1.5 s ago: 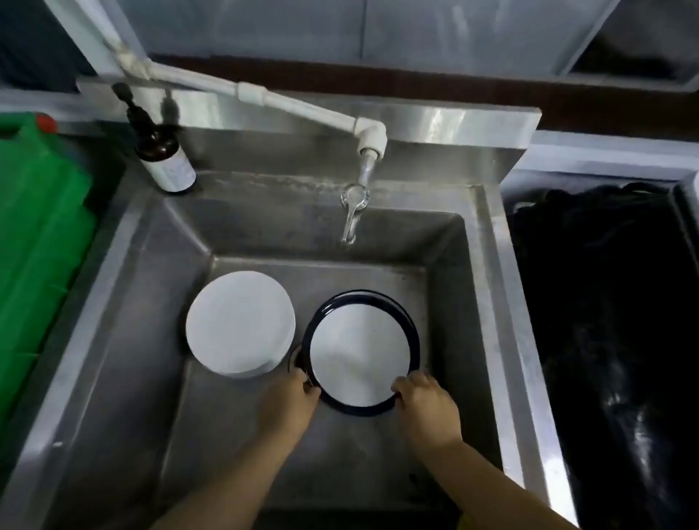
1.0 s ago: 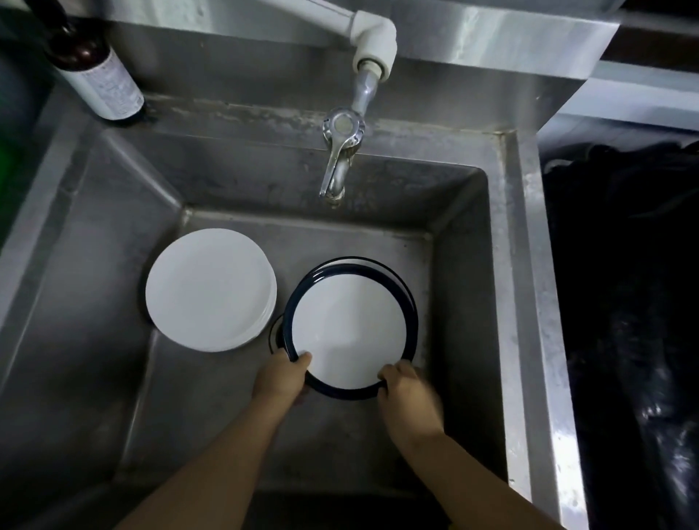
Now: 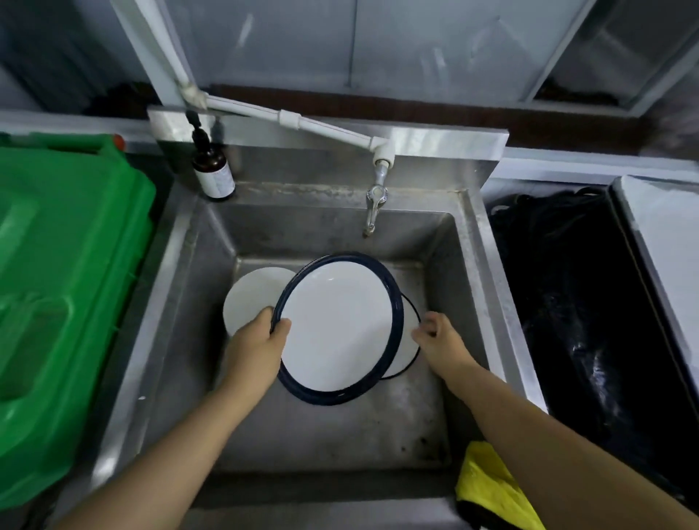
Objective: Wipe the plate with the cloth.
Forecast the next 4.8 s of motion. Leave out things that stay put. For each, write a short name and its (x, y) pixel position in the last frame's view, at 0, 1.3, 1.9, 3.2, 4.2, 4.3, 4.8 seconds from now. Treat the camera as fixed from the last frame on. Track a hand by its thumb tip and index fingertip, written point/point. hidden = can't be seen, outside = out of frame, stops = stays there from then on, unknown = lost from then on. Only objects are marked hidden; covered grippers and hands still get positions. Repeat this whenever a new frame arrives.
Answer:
white plate with dark blue rim: (337, 328) (470, 355) (470, 396) (200, 269) (402, 184) (438, 184) (567, 271)
yellow cloth with black trim: (494, 488) (494, 488) (494, 479) (378, 199) (485, 98) (506, 87) (438, 119)
left hand: (283, 318)/(275, 336) (400, 324)/(378, 351) (400, 371)/(389, 418) outside/(29, 265) outside/(121, 172) outside/(114, 162) unknown
right hand: (410, 328)/(423, 312) (553, 422)/(540, 411) (563, 503)/(565, 494) (327, 294)/(305, 230) (519, 21)/outside outside unknown

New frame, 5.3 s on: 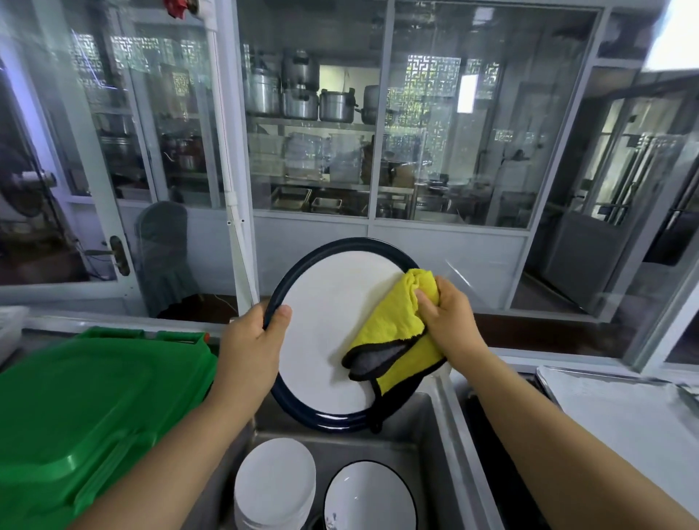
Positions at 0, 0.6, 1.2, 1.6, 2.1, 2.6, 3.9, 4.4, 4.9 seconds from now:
white plate with dark blue rim: (349, 333) (353, 351) (355, 358) (353, 321) (354, 360) (357, 327) (361, 334) (358, 324) (371, 338)
yellow cloth with black trim: (398, 337) (382, 330) (382, 331) (399, 338) (391, 338) (404, 334) (381, 322) (363, 359) (380, 290)
left hand: (285, 302)/(286, 325) (297, 306)/(291, 332) (337, 283)/(316, 299) (288, 281)/(279, 320) (345, 282)/(332, 296) (295, 279)/(288, 311) (296, 295)/(294, 333) (290, 285)/(279, 324) (306, 290)/(299, 329)
right hand: (413, 291)/(418, 300) (400, 292)/(406, 298) (372, 288)/(390, 282) (429, 297)/(421, 310) (380, 292)/(396, 290) (431, 291)/(428, 299) (392, 298)/(400, 265) (364, 354)/(364, 315) (393, 261)/(383, 254)

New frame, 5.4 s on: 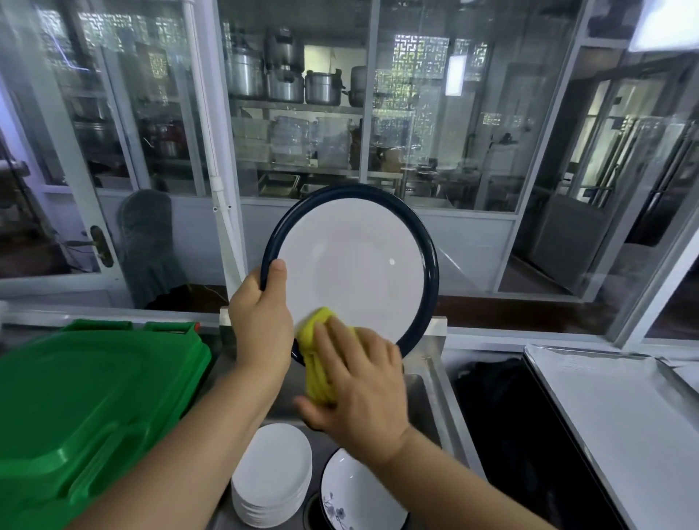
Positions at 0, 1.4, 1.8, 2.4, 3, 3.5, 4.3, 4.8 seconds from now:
white plate with dark blue rim: (349, 278) (345, 298) (332, 311) (361, 304) (347, 304) (355, 312) (353, 327) (356, 341)
yellow cloth with black trim: (319, 352) (425, 326) (378, 338) (352, 354) (371, 345) (381, 317) (415, 303) (380, 309)
left hand: (274, 258)/(296, 279) (302, 263)/(264, 262) (316, 285)/(315, 294) (333, 290)/(338, 290) (316, 288)/(319, 282) (334, 299)/(333, 287) (340, 316)/(339, 300) (352, 316)/(355, 304)
right hand: (298, 389)/(321, 324) (405, 288)/(408, 289) (382, 328)/(386, 316) (343, 345)/(339, 308) (368, 351)/(357, 309) (369, 325)/(365, 291) (405, 242)/(392, 233) (351, 271)/(322, 228)

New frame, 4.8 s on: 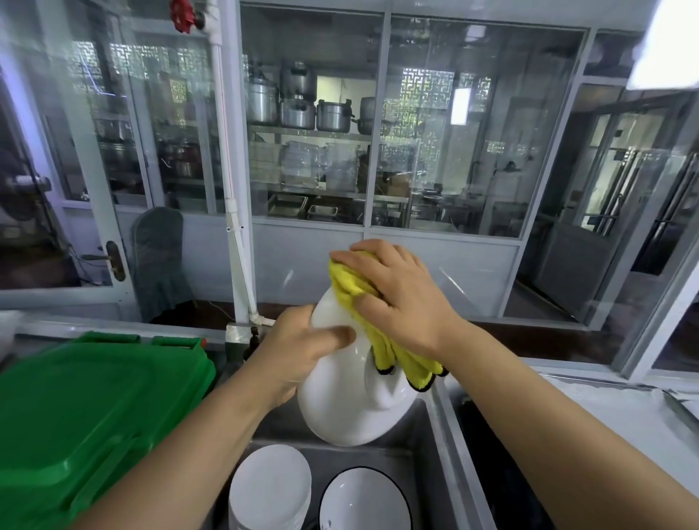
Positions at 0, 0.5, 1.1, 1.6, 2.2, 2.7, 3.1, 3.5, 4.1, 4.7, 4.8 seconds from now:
white plate with dark blue rim: (360, 361) (359, 308) (346, 345) (350, 302) (338, 347) (349, 318) (352, 310) (364, 328) (341, 296) (337, 312) (343, 318)
yellow cloth with black trim: (384, 330) (436, 351) (409, 332) (414, 339) (412, 349) (424, 347) (428, 350) (406, 312) (409, 318) (406, 342) (402, 316)
left hand: (358, 336)/(360, 325) (316, 324)/(320, 290) (359, 330)/(353, 309) (324, 299)/(313, 272) (349, 332)/(336, 315) (330, 309)/(316, 279) (312, 304)/(312, 276) (338, 309)/(335, 296) (308, 282)/(298, 270) (305, 295)/(299, 286) (312, 297)/(307, 288)
right hand: (358, 294)/(332, 253) (422, 299)/(424, 288) (370, 312)/(365, 261) (418, 285)/(414, 277) (381, 319)/(390, 298) (416, 293)/(417, 282) (423, 294)/(422, 293) (372, 264)/(370, 207) (408, 289)/(411, 262) (398, 324)/(390, 307) (395, 301)/(392, 285)

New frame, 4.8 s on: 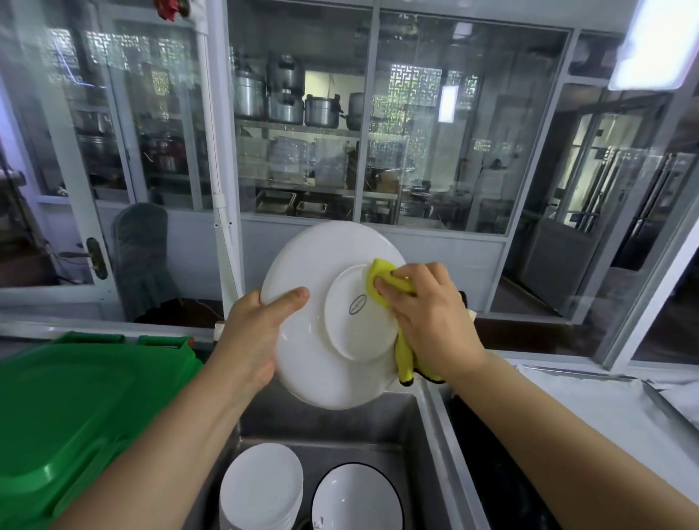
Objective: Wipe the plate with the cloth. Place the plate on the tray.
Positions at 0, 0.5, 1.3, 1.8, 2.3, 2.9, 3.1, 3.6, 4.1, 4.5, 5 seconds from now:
white plate with dark blue rim: (337, 315) (334, 317) (321, 298) (298, 331) (341, 385) (548, 392) (618, 398) (623, 426) (608, 437) (618, 433) (617, 433)
yellow cloth with black trim: (396, 311) (353, 340) (308, 361) (394, 343) (372, 304) outside outside outside outside (697, 464) (611, 438)
left hand: (306, 294)/(300, 284) (307, 285)/(307, 285) (252, 288)/(280, 292) (222, 312)/(242, 299) (300, 360)/(311, 350) (568, 378)/(562, 373) (642, 403)/(627, 403) (632, 466)/(649, 457) (638, 490)/(634, 475) (607, 467)/(605, 443) (591, 448)/(589, 439)
right hand: (389, 297)/(386, 280) (339, 300)/(321, 274) (317, 379)/(296, 352) (393, 296)/(384, 266) (372, 306)/(355, 280) outside/(697, 433) outside outside outside (687, 425)/(678, 415) (606, 438)/(605, 445)

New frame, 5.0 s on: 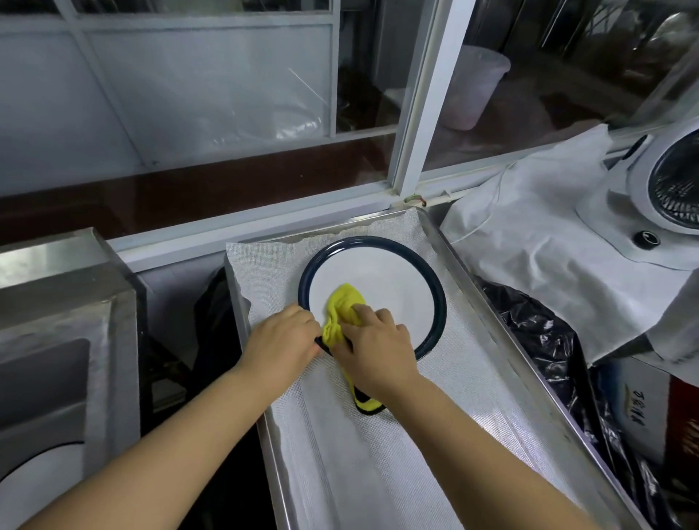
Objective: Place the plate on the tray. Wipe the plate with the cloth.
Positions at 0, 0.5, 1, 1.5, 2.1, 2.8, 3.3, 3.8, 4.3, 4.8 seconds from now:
white plate with dark blue rim: (372, 302) (373, 300) (359, 295) stops
yellow cloth with black trim: (347, 328) (406, 326) (150, 397) outside outside outside hidden hidden hidden hidden
white floral bowl with thin black rim: (39, 481) (39, 481) (39, 481) (39, 481) (41, 526) outside hidden hidden hidden hidden
left hand: (314, 356)/(311, 346) (306, 338)/(317, 327) outside outside outside outside unknown
right hand: (335, 336)/(342, 338) (417, 326)/(412, 323) (162, 397)/(144, 367) outside outside outside unknown

